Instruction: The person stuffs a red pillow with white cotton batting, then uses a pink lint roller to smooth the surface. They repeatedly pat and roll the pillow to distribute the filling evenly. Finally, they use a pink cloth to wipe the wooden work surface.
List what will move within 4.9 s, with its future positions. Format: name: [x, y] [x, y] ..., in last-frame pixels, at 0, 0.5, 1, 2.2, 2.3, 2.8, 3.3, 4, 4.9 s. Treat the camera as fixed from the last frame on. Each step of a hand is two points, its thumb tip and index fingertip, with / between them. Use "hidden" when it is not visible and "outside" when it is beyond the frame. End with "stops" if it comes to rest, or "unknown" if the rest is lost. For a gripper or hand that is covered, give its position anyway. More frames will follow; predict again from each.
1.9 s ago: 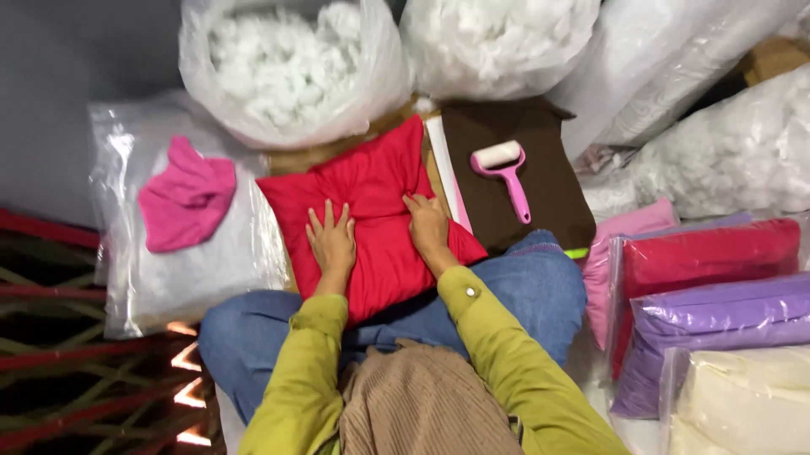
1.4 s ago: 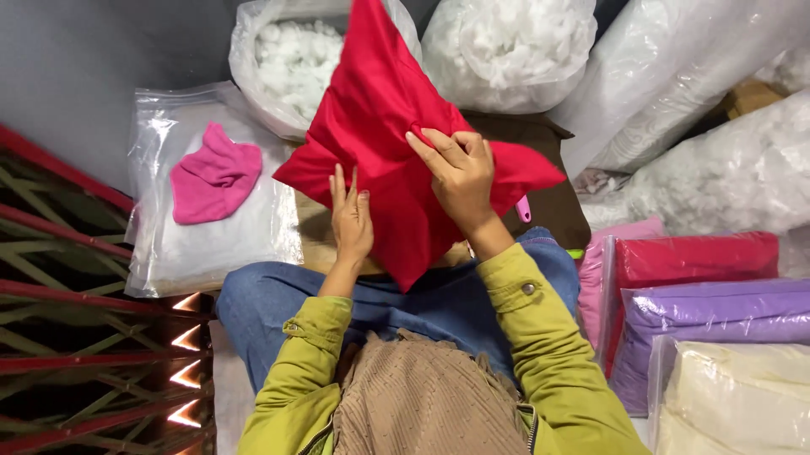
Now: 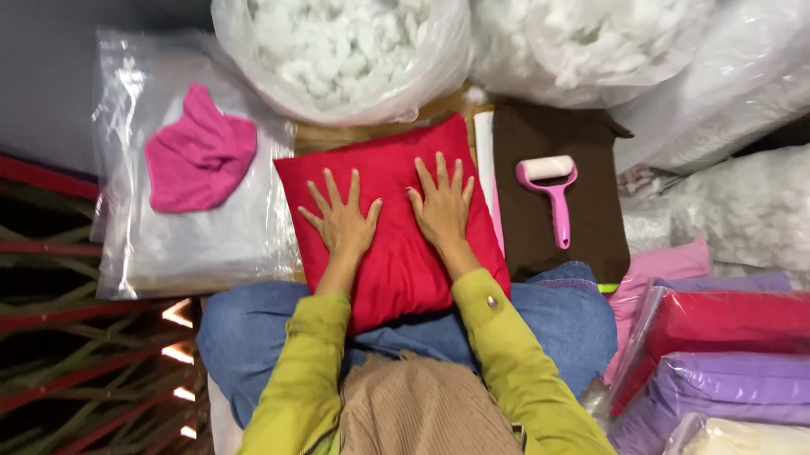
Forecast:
red pillow: [390, 225] [397, 219] [387, 197] [396, 197] [392, 198] [403, 205] [475, 160] [548, 182] [576, 189]
left hand: [380, 200]/[356, 174] [385, 191]/[369, 164] [381, 212]/[363, 183] [384, 191]/[357, 160] [390, 201]/[371, 172] [386, 211]/[384, 190] [470, 162]/[473, 124] [564, 201]/[564, 169] [363, 210]/[345, 191]
right hand: [410, 190]/[417, 161] [406, 175]/[415, 145] [406, 206]/[414, 175] [409, 197]/[421, 164] [413, 205]/[421, 173] [425, 202]/[424, 189] [550, 171]/[548, 153] [557, 201]/[573, 173] [475, 212]/[479, 176]

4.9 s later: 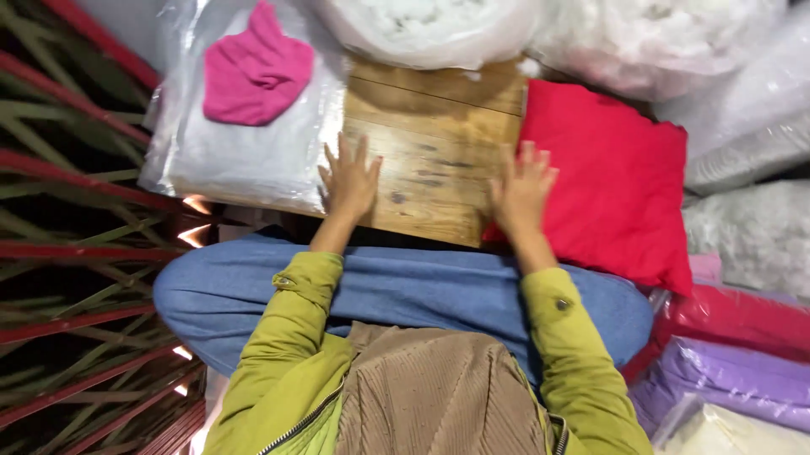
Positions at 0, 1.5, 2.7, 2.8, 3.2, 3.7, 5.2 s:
pink cloth: [257, 71] [241, 87] [424, 152] [416, 157] [407, 157] [444, 100] [405, 191]
clear plastic bag: [253, 107] [222, 112] [429, 135] [433, 144] [407, 142] [389, 124] [383, 142]
left hand: [381, 160]/[365, 138] [295, 137]/[264, 118] [378, 180]/[390, 166] [359, 178]/[372, 159] [372, 185]/[361, 155] [366, 195]/[346, 152] [392, 212]/[383, 172]
right hand: [491, 182]/[503, 145] [285, 107]/[288, 76] [430, 204]/[451, 181] [431, 202]/[453, 181] [380, 182]/[385, 154] [442, 125]/[445, 112] [407, 193]/[402, 180]

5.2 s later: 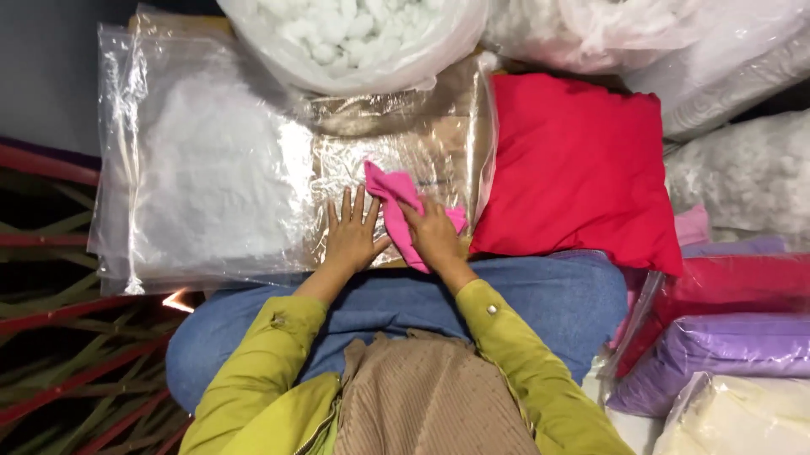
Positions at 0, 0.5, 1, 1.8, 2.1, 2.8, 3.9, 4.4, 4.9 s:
pink cloth: [405, 215] [433, 199] [426, 123] [397, 210] [419, 178] [453, 127] [527, 111] stops
clear plastic bag: [373, 171] [381, 172] [376, 167] [372, 160] [371, 165] [356, 173] [372, 196] [368, 172] [365, 174]
left hand: [394, 235]/[377, 196] [366, 219]/[339, 201] [329, 142]/[300, 115] [371, 200]/[345, 175] [351, 191]/[322, 168] [327, 133]/[304, 109] [252, 199]/[258, 203] [349, 203]/[328, 180] [363, 167]/[339, 133]
right hand: [407, 214]/[399, 201] [425, 204]/[422, 186] [418, 124]/[417, 123] [401, 214]/[397, 194] [409, 176]/[408, 150] [450, 132]/[451, 106] [491, 213]/[477, 198] [405, 227]/[405, 205] [391, 166]/[401, 135]

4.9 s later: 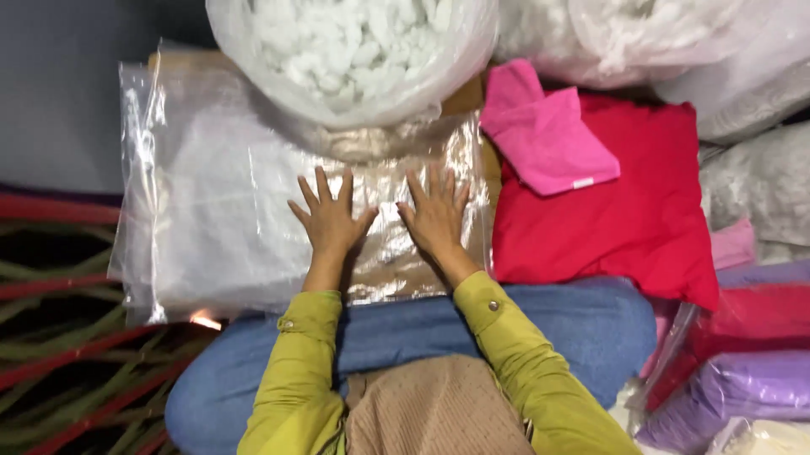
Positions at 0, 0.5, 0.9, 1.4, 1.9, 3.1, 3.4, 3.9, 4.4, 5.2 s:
pink cloth: [544, 130] [527, 139] [485, 160] [434, 215] [423, 171] [393, 259] [391, 216] [362, 172] [417, 185] [426, 252]
clear plastic bag: [373, 209] [369, 226] [369, 212] [358, 208] [370, 206] [363, 203] [358, 208] [365, 215] [361, 212] [356, 217]
left hand: [371, 203]/[346, 170] [362, 225]/[334, 192] [316, 240]/[291, 220] [315, 244]/[293, 220] [294, 210]/[274, 189] [342, 249]/[322, 224] [343, 231]/[315, 206] [320, 174]/[298, 148] [354, 212]/[333, 178] [355, 248]/[326, 220]
right hand: [399, 200]/[409, 168] [494, 160]/[505, 129] [454, 212]/[458, 200] [424, 205]/[424, 192] [424, 177]/[417, 162] [386, 279]/[393, 252] [387, 248]/[386, 223] [364, 191]/[343, 166] [418, 207]/[410, 176] [423, 288]/[407, 261]

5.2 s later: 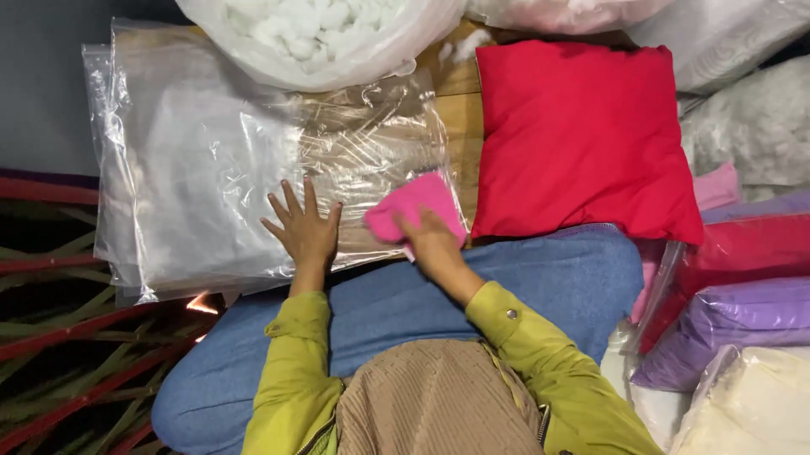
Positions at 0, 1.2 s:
pink cloth: [415, 211] [438, 48]
left hand: [341, 208]/[309, 182] [410, 178]/[388, 146]
right hand: [413, 244]/[395, 218] [440, 88]/[437, 46]

